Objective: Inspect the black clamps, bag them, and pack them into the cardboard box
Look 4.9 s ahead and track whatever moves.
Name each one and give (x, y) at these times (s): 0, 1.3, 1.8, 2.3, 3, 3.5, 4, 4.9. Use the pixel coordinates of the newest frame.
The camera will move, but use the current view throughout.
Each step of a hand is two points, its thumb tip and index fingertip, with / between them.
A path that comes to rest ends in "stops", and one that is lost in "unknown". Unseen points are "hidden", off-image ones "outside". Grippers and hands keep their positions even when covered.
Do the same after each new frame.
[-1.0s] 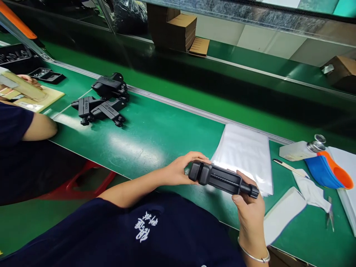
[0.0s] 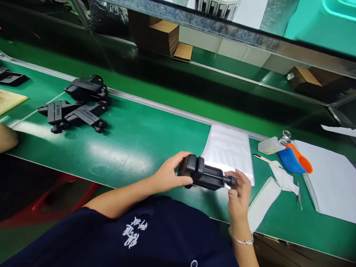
black plastic clamp: (205, 174) (196, 172) (195, 170) (208, 167) (209, 165) (206, 163) (194, 145) (214, 178)
left hand: (194, 180)/(194, 158) (195, 179)/(191, 156) (193, 162)/(191, 152) (195, 157)/(197, 151) (195, 158)/(198, 149) (193, 156)/(196, 148) (178, 131)/(187, 139) (211, 169)/(216, 152)
right hand: (229, 188)/(228, 170) (234, 179)/(223, 178) (230, 178)/(227, 168) (230, 171)/(225, 168) (227, 170)/(221, 171) (224, 171)/(220, 167) (191, 191)/(189, 177) (213, 186)/(216, 170)

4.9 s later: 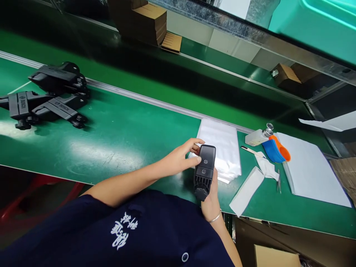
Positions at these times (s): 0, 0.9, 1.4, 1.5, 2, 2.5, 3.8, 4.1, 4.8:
black plastic clamp: (205, 171) (200, 164) (186, 165) (185, 165) (161, 146) (169, 145) (169, 145) (170, 149) (175, 161)
white strip of labels: (247, 191) (247, 191) (247, 191) (247, 191) (247, 191) (216, 169) (231, 180) (243, 185) (255, 182)
small black and white label sticker: hidden hidden hidden hidden hidden (228, 169) hidden hidden (177, 161)
left hand: (200, 161)/(204, 145) (184, 153)/(191, 150) (185, 143)/(193, 148) (187, 145)/(194, 148) (168, 132)/(165, 131) (225, 178)/(227, 162) unknown
right hand: (202, 177)/(206, 162) (217, 169)/(212, 164) (190, 177)/(197, 164) (185, 178)/(191, 164) (268, 182)/(263, 185) (234, 184)/(233, 188) (260, 172)/(278, 167) (271, 175)/(276, 174) (181, 155)/(183, 161)

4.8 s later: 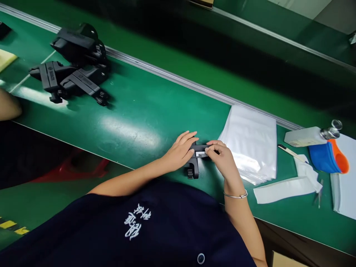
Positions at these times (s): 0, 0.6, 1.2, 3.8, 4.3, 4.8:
black plastic clamp: (198, 154) (197, 153) (202, 153) (265, 192) (290, 218) hidden
small black and white label sticker: (201, 154) (200, 154) (203, 154) (275, 186) hidden hidden
left hand: (192, 149)/(199, 140) (192, 149)/(199, 140) (195, 161)/(198, 158) unknown
right hand: (206, 148)/(208, 156) (205, 149)/(207, 155) (213, 155)/(210, 145) (286, 206)/(305, 195) (313, 225)/(307, 196) unknown

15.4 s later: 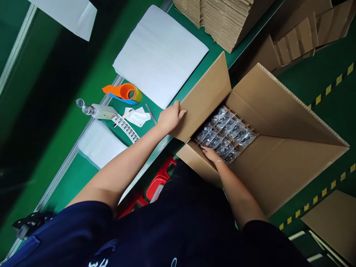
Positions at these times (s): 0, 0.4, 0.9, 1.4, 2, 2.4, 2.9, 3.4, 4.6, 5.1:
right hand: (200, 151)/(200, 147) (206, 145)/(207, 142) (204, 150)/(206, 148) (196, 147)/(197, 144) (206, 155)/(207, 154) (207, 151)/(208, 149) (202, 150)/(203, 147) (200, 149)/(200, 147) unknown

